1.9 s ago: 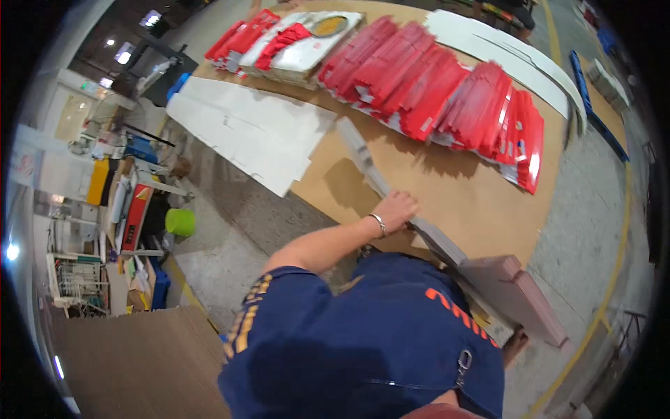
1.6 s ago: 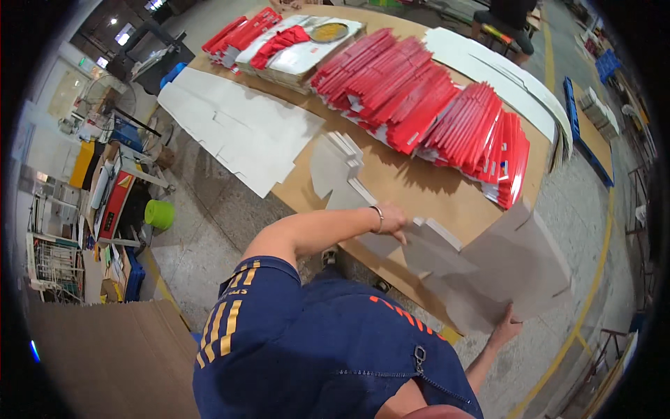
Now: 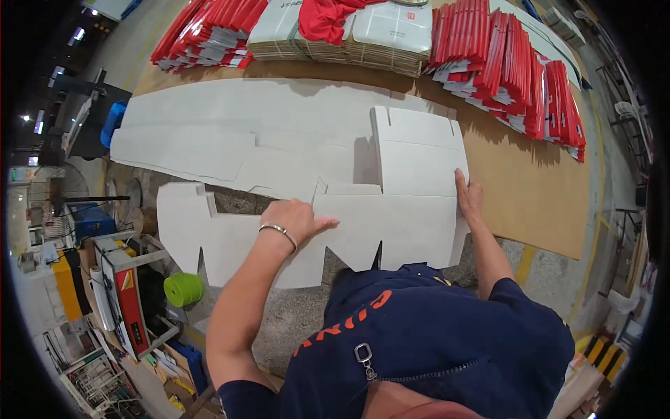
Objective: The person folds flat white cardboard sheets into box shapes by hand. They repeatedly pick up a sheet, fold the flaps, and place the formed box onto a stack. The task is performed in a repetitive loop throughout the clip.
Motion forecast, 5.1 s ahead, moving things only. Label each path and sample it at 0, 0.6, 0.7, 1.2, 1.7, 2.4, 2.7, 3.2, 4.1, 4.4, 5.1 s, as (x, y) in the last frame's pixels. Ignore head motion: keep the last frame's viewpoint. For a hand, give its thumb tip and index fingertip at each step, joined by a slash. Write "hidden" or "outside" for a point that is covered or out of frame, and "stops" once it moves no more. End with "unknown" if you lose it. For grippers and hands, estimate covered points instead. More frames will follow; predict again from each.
stack of white die-cut cardboard sheets: (354, 218) (345, 183) (345, 188) (306, 177) (262, 160) (291, 162) (334, 181) (343, 180) (316, 176) (254, 163) (242, 160)
left hand: (339, 225)/(299, 225) (352, 171)/(337, 172) (362, 175)/(349, 174) (378, 174)/(382, 165) (229, 166)/(228, 158) (236, 153)/(234, 149) (231, 155)/(226, 155) (222, 154)/(219, 152) (230, 151)/(228, 146) (227, 153)/(216, 145) (231, 180)/(222, 171)
right hand: (458, 173)/(464, 181) (418, 150)/(421, 140) (353, 142)/(352, 129) (254, 146)/(265, 131) (253, 141)/(267, 137) (283, 128)/(292, 117) (455, 156)/(473, 163) (473, 157)/(471, 169) (368, 133)/(372, 124) (236, 140)/(245, 135) (239, 136)/(253, 135)

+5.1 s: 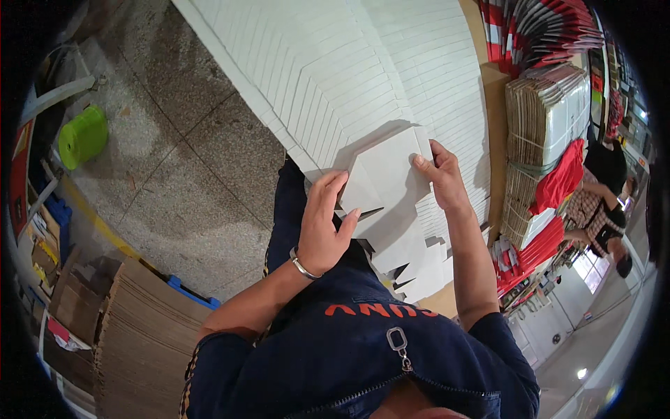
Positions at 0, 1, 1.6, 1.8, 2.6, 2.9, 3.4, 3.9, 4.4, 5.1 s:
stack of white die-cut cardboard sheets: (403, 225) (405, 235) (404, 242) (405, 243) (405, 243) (394, 232) (395, 223) (405, 239) (434, 281) (421, 261)
left hand: (354, 213)/(347, 174) (372, 123)/(357, 86) (349, 101)/(325, 58) (346, 100)/(324, 61) (351, 120)/(337, 83) (348, 118)/(331, 77) (353, 101)/(345, 93) (345, 132)/(344, 114) (461, 315)/(471, 308) (343, 256)/(384, 182)
right hand: (415, 157)/(410, 148) (417, 152)/(425, 134) (457, 262)/(446, 261) (458, 264)/(447, 263) (454, 261)/(445, 260) (449, 256)/(438, 256) (432, 267)/(454, 261) (405, 260)/(422, 242) (409, 263)/(428, 248) (411, 265)/(428, 249)

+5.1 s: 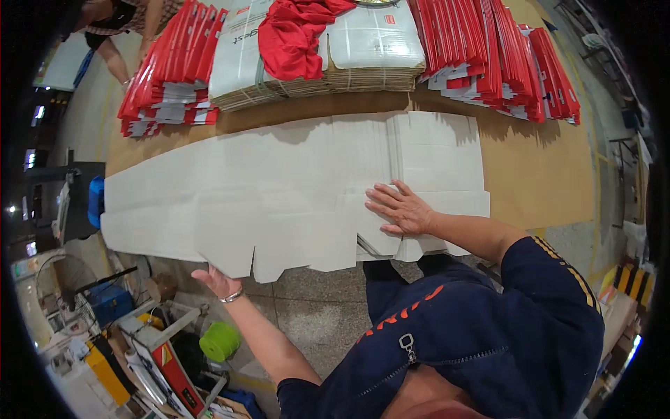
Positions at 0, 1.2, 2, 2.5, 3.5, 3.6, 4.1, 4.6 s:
stack of white die-cut cardboard sheets: (356, 222) (422, 248) (364, 227) (426, 235) (376, 225) (378, 227) (436, 216) (394, 232)
left hand: (193, 276)/(213, 238) (461, 283)/(458, 244) (245, 255)/(226, 244) (460, 265)/(473, 235) (266, 250)/(268, 238) (267, 249)/(264, 240) (437, 271)/(443, 251) (398, 281)/(351, 253)

